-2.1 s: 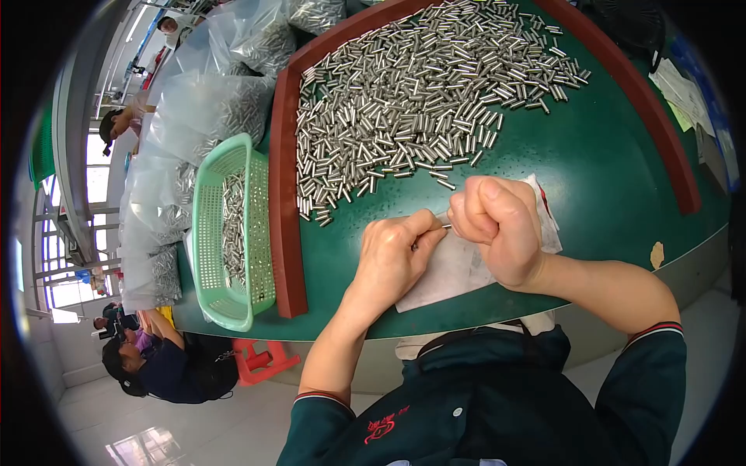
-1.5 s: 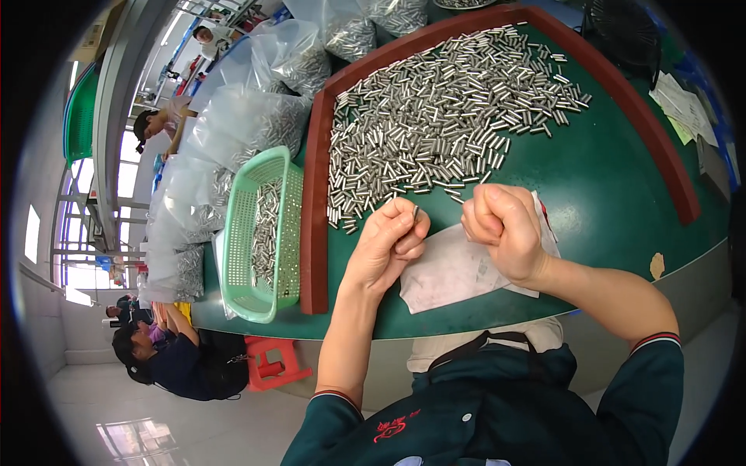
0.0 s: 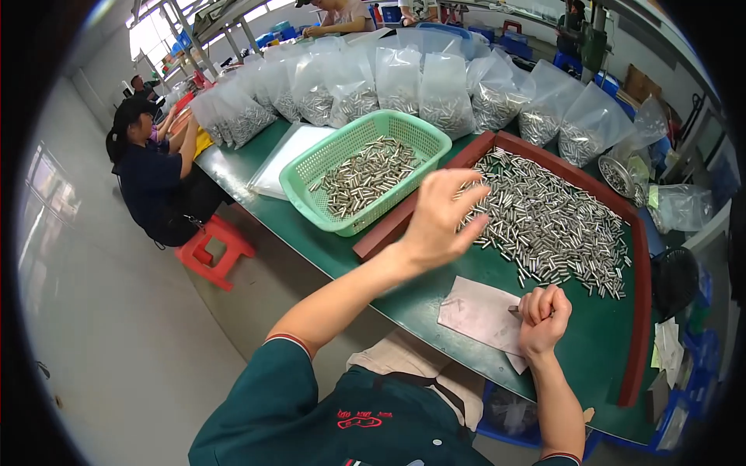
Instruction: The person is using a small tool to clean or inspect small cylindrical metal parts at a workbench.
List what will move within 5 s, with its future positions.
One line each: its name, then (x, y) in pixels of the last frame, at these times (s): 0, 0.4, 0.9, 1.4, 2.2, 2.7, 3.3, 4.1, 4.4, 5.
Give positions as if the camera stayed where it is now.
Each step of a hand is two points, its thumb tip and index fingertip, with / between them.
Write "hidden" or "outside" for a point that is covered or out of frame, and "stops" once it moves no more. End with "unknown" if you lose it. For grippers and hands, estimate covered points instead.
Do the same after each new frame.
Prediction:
small flat metal scraper tool: (514, 310) (511, 310) (531, 295) (524, 297) (547, 331) (557, 332) (562, 328) (536, 299) stops
small steel cylinder: hidden hidden hidden hidden (493, 256) (504, 265) (501, 270) (507, 303) stops
left hand: (475, 214)/(478, 187) (498, 228)/(511, 220) (498, 265)/(500, 257) (488, 266)/(491, 262) (485, 255)/(495, 248) (493, 265)/(502, 259) (492, 268)/(501, 264) (498, 297)/(501, 294) stops
right hand: (557, 290)/(544, 316) (539, 306)/(531, 329) (533, 321)/(532, 333) (532, 322)/(529, 335) (534, 308)/(540, 319) (546, 306)/(552, 317) (553, 301)/(554, 312) (575, 286)/(561, 313) (570, 286)/(553, 313) unknown

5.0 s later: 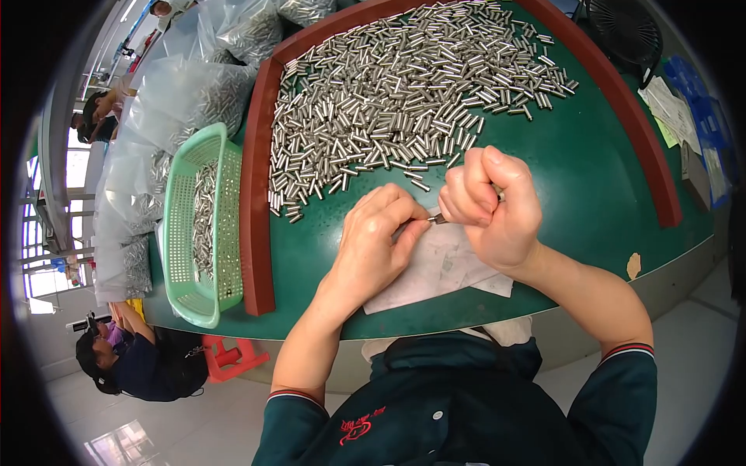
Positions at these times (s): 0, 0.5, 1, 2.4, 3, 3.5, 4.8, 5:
small flat metal scraper tool: (440, 218) (439, 218) hidden (451, 200) (434, 210) (431, 210) (440, 208) (441, 211)
small steel cylinder: hidden hidden hidden (378, 170) (424, 219) (424, 219) (410, 201) (381, 186)
left hand: (417, 224)/(415, 219) (419, 227)/(416, 223) (419, 225)/(417, 220) (371, 175)/(366, 168) (413, 226)/(409, 219) (412, 228)/(408, 222) (401, 210)/(398, 206) (370, 190)/(378, 183)

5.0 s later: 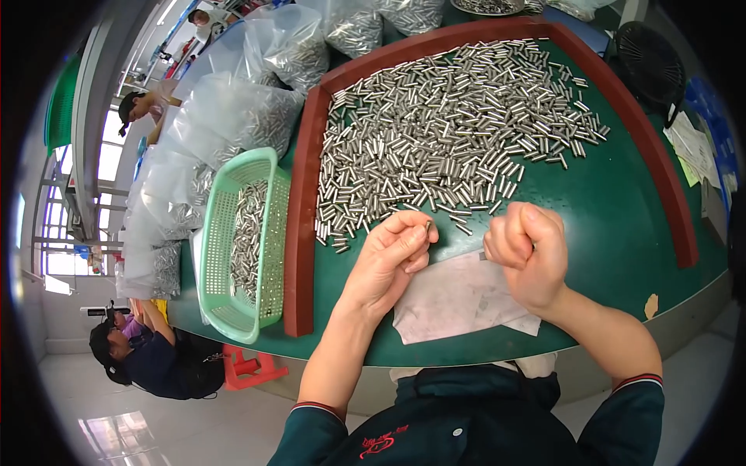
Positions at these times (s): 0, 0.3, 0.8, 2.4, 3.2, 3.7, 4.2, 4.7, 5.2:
small steel cylinder: hidden hidden (399, 210) (426, 229) (468, 260) stops
left hand: (418, 229)/(425, 224) (409, 219)/(426, 210) (396, 218)/(395, 208) (419, 237)/(417, 228) (455, 268)/(451, 264) stops

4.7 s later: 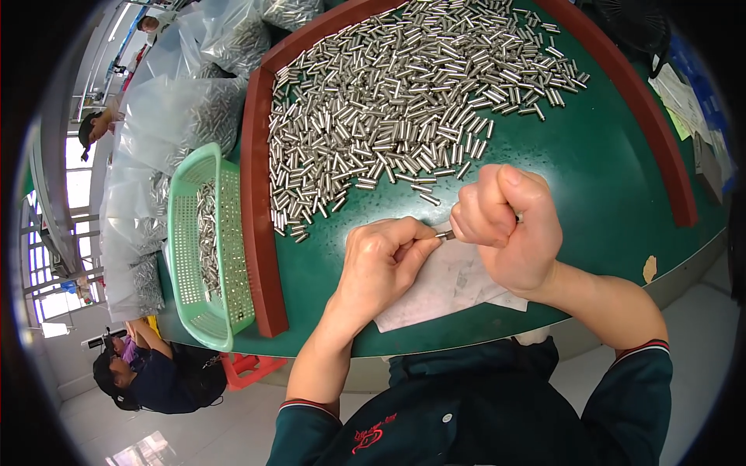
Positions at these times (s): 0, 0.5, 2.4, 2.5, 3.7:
small steel cylinder: hidden hidden (367, 187) (368, 187) (439, 239)
left hand: (428, 244)/(422, 241) (430, 244)/(424, 241) (357, 198)/(350, 190) (358, 198)/(350, 192) (423, 248)/(419, 244)

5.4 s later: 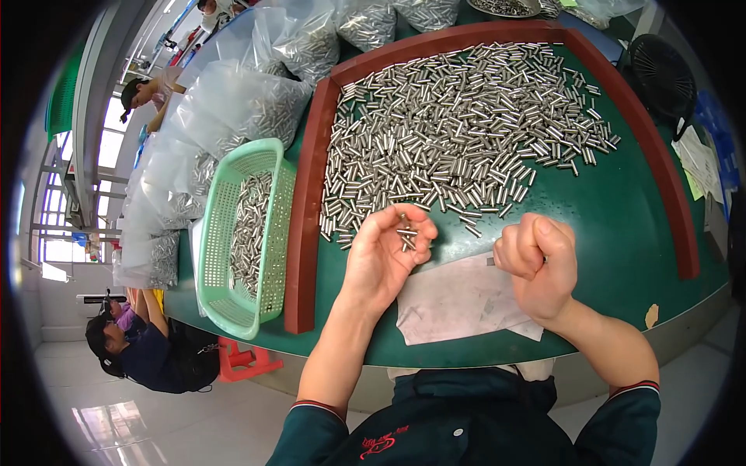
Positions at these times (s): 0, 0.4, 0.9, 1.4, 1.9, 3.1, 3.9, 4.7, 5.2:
small steel cylinder: hidden (423, 208) (474, 265) (473, 266) (475, 266) (433, 227) hidden hidden hidden
small steel cylinder: hidden hidden hidden hidden hidden hidden (436, 204) (469, 259) (470, 258)
left hand: (391, 203)/(418, 214) (415, 221)/(409, 213) (461, 272)/(460, 267) (460, 271)/(458, 268) (466, 272)/(457, 272) (418, 217)/(439, 219) (431, 212)/(424, 212) (455, 263)/(453, 259) (455, 263)/(453, 260)

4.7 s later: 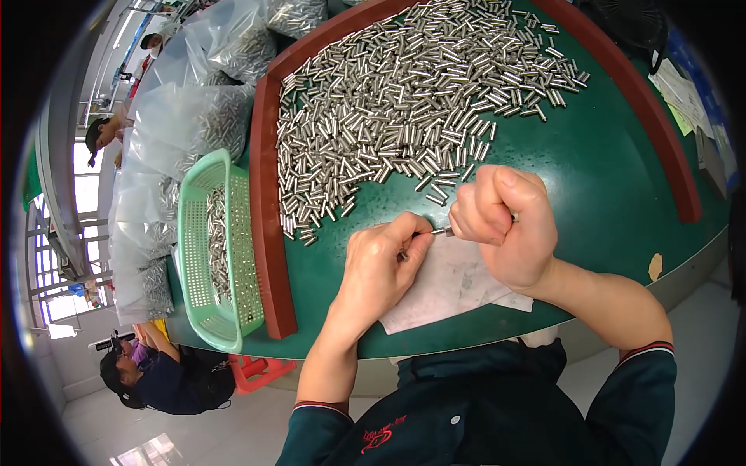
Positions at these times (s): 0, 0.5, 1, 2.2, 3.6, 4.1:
small steel cylinder: (438, 231) (440, 230) (441, 231) (393, 206) hidden hidden
small steel cylinder: hidden hidden hidden hidden (427, 195) (444, 238)
left hand: (423, 238)/(420, 234) (424, 238)/(421, 234) (423, 238)/(422, 235) (385, 209)/(394, 197) (427, 208)/(415, 202) (431, 247)/(428, 243)

